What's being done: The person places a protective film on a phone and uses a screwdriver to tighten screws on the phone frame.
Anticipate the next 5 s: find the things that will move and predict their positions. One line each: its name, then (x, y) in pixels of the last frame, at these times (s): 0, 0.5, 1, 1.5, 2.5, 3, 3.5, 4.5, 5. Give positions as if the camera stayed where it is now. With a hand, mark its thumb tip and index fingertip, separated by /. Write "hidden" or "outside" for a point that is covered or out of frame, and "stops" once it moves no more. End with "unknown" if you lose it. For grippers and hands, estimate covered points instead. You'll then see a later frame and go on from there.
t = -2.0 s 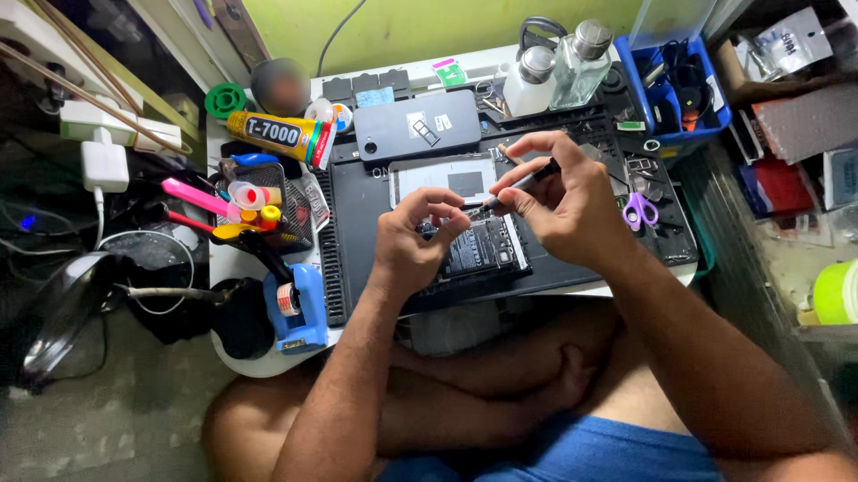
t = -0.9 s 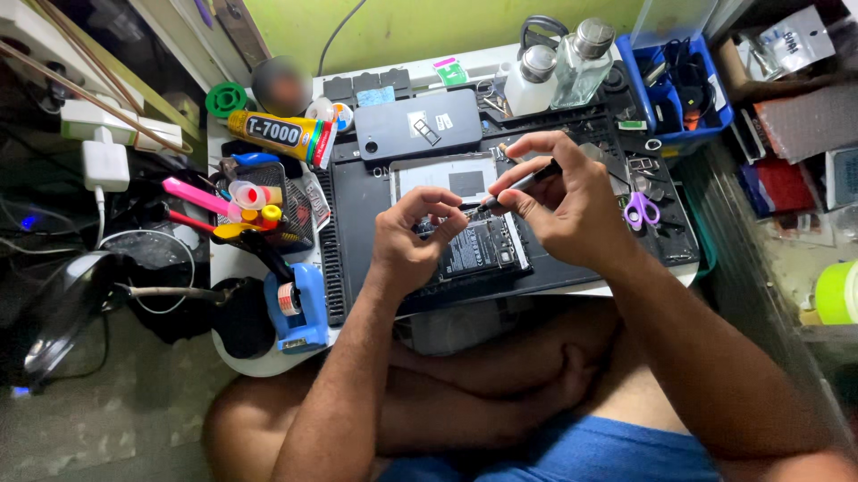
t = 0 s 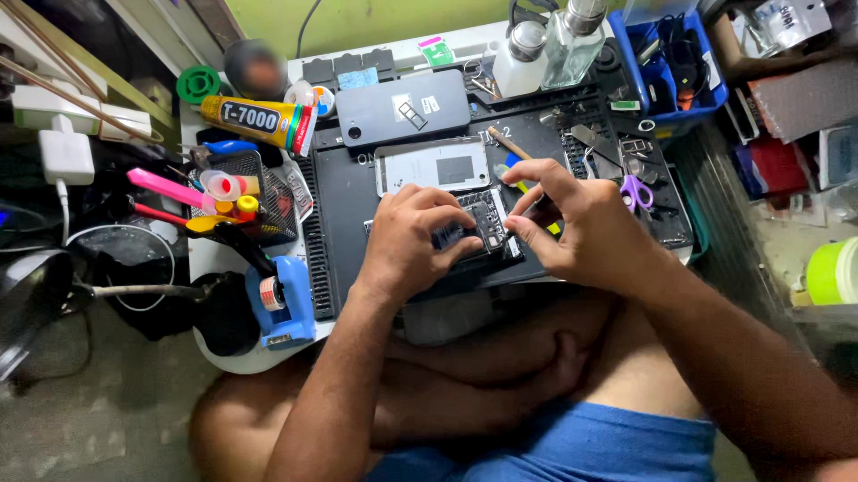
precision screwdriver: (536, 210) (533, 199) (532, 187) (540, 187) (508, 196) (505, 189) (504, 192) (497, 195) (564, 175)
left hand: (477, 241)/(471, 226) (476, 243)/(470, 230) (481, 267)/(468, 221) (471, 267)/(468, 224) (480, 265)/(464, 226) (422, 197)/(413, 186) (383, 203)/(382, 189) (453, 282)/(436, 214) (454, 273)/(428, 210)
right hand: (514, 219)/(505, 177) (512, 207)/(506, 165) (515, 192)/(512, 151) (520, 195)/(521, 147) (495, 207)/(477, 159) (491, 206)/(487, 174) (487, 203)/(493, 181) (487, 210)/(475, 181) (562, 162)/(598, 125)

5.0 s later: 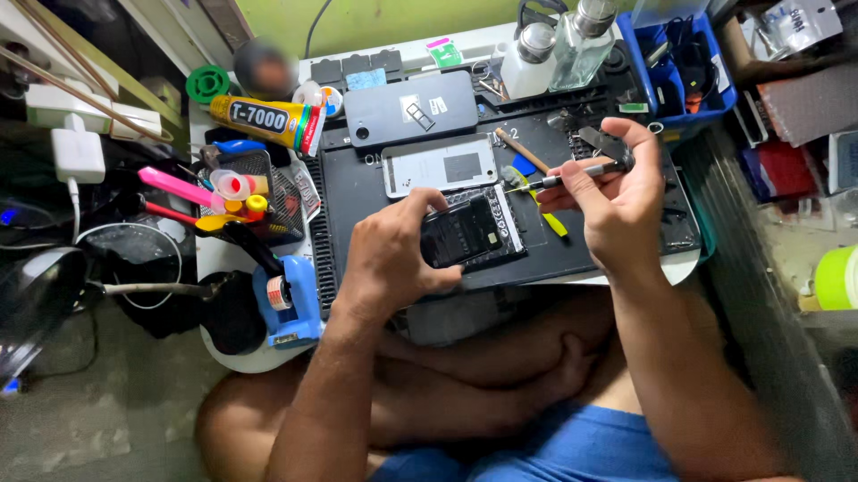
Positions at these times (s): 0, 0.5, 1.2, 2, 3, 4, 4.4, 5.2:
precision screwdriver: (574, 177) (565, 192) (563, 197) (559, 203) (557, 203) (556, 203) (541, 226) (529, 233)
right hand: (572, 164)/(609, 127) (548, 187)/(586, 146) (551, 186)/(589, 151) (539, 195)/(574, 159) (535, 194)/(569, 159) (536, 196)/(571, 160) (511, 231)/(527, 185) (508, 235)/(506, 195)

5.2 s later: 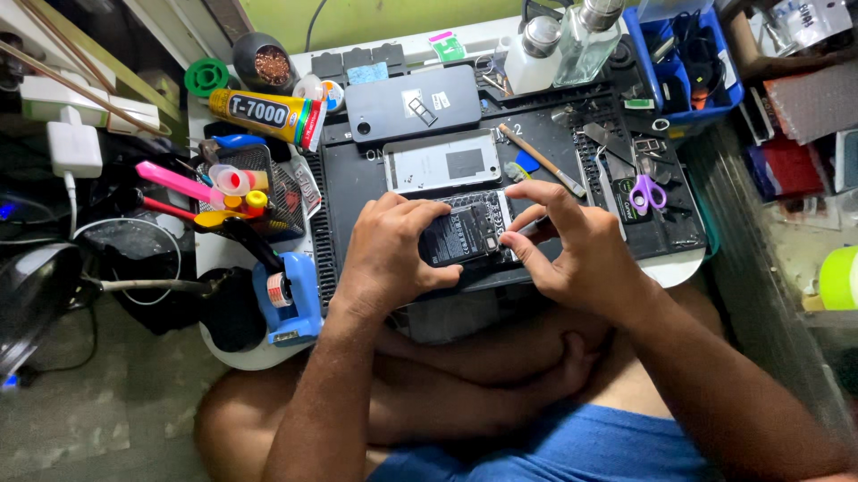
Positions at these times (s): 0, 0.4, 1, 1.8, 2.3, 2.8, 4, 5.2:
precision screwdriver: (532, 230) (512, 239) (541, 210) (452, 135) (442, 139) (452, 139) (459, 143) (462, 143)
left hand: (469, 272)/(445, 208) (469, 272)/(444, 209) (468, 273)/(442, 208) (402, 245)/(385, 180) (435, 275)/(404, 208) (434, 266)/(403, 206) (418, 179)/(414, 174) (415, 180)/(416, 180)
right hand: (511, 233)/(509, 192) (503, 246)/(481, 220) (516, 213)/(530, 158) (436, 132)/(451, 85) (425, 137)/(434, 93) (435, 130)/(460, 85) (451, 130)/(479, 97) (446, 137)/(479, 95)

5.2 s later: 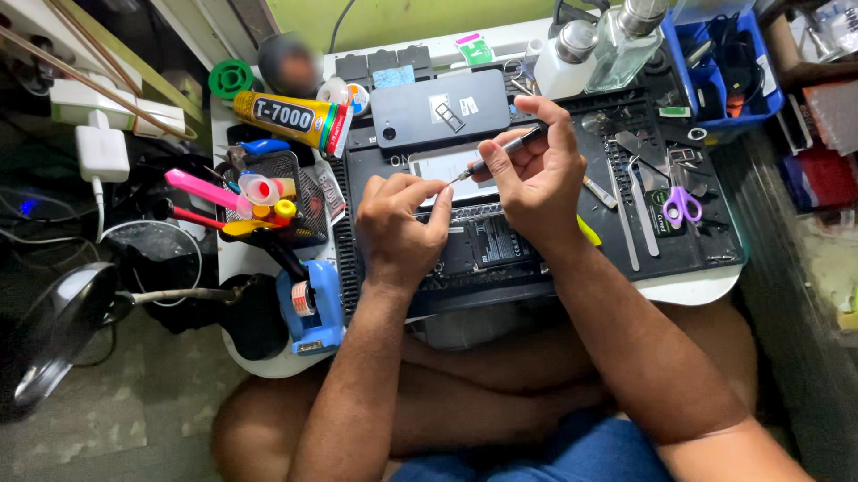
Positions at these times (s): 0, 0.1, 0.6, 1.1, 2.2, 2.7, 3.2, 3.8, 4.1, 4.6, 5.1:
precision screwdriver: (500, 153) (500, 153) (508, 154) (506, 157) (496, 187) (512, 180) (511, 186) (515, 186) (516, 184) (518, 185) (530, 183)
left hand: (447, 188)/(447, 188) (449, 190)/(449, 188) (451, 188)/(451, 188) (451, 192)/(453, 191) (456, 235)/(453, 225) (467, 231)/(458, 219) (468, 225)/(462, 220) (466, 226)/(463, 216) (465, 223)/(462, 215) (467, 221)/(460, 218) (463, 216)/(458, 214)
right hand: (484, 146)/(519, 103) (487, 147)/(519, 105) (489, 148)/(527, 101) (485, 157)/(519, 106) (470, 196)/(469, 152) (482, 187)/(509, 134) (480, 194)/(501, 141) (483, 189)/(509, 138) (486, 186)/(514, 135) (488, 185)/(517, 138) (506, 183)/(551, 129)

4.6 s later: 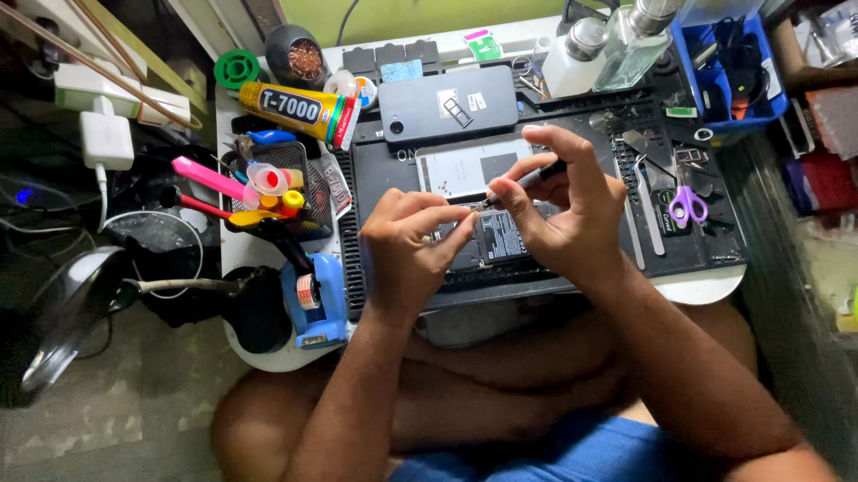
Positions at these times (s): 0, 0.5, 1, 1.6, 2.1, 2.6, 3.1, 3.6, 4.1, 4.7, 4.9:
precision screwdriver: (528, 179) (541, 177) (548, 174) (554, 174) (556, 174) (550, 177) (524, 187) (504, 187) (488, 192) stops
left hand: (474, 215)/(467, 212) (471, 210)/(467, 208) (475, 213)/(468, 206) (482, 215)/(470, 207) (482, 215)/(470, 207) (483, 216)/(472, 212) (466, 229)/(463, 223) stops
right hand: (498, 179)/(529, 131) (517, 177)/(563, 123) (523, 172)/(571, 117) (522, 172)/(566, 125) (522, 177)/(569, 128) (514, 177)/(559, 132) (489, 193)/(510, 149) (476, 192)/(480, 151) (467, 203)/(456, 162) (466, 202)/(464, 178) (475, 197)/(479, 184)

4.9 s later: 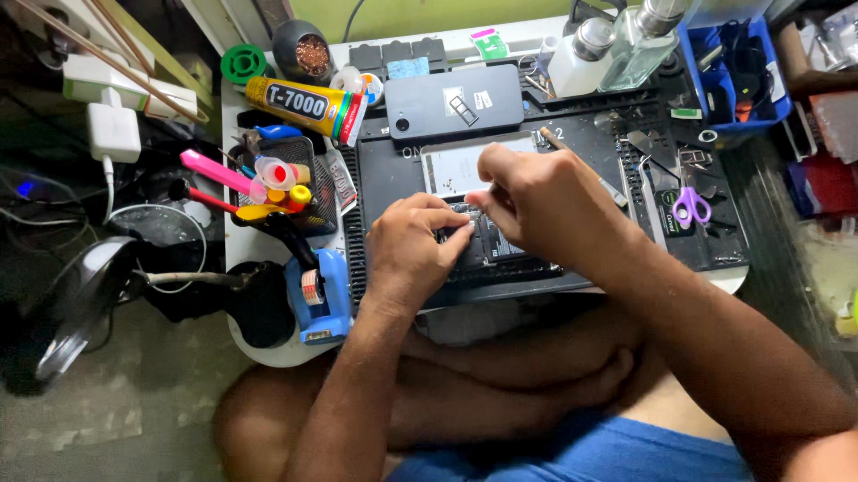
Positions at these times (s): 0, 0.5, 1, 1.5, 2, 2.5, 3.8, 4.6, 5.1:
precision screwdriver: (489, 191) (475, 207) (476, 194) (482, 191) (482, 195) (481, 192) (496, 163) (501, 168) (512, 172)
left hand: (471, 229)/(468, 220) (470, 226)/(467, 221) (470, 227)/(465, 223) (472, 230)/(465, 226) (471, 230)/(466, 225) (473, 226)/(468, 222) (447, 208)/(437, 186) (458, 205)/(456, 200) (464, 209)/(462, 203)
right hand: (482, 194)/(486, 181) (475, 209)/(472, 198) (470, 199)/(476, 183) (472, 200)/(473, 181) (474, 203)/(472, 184) (472, 200)/(480, 184) (477, 162)/(492, 128) (478, 164)/(499, 129) (486, 169)/(507, 133)

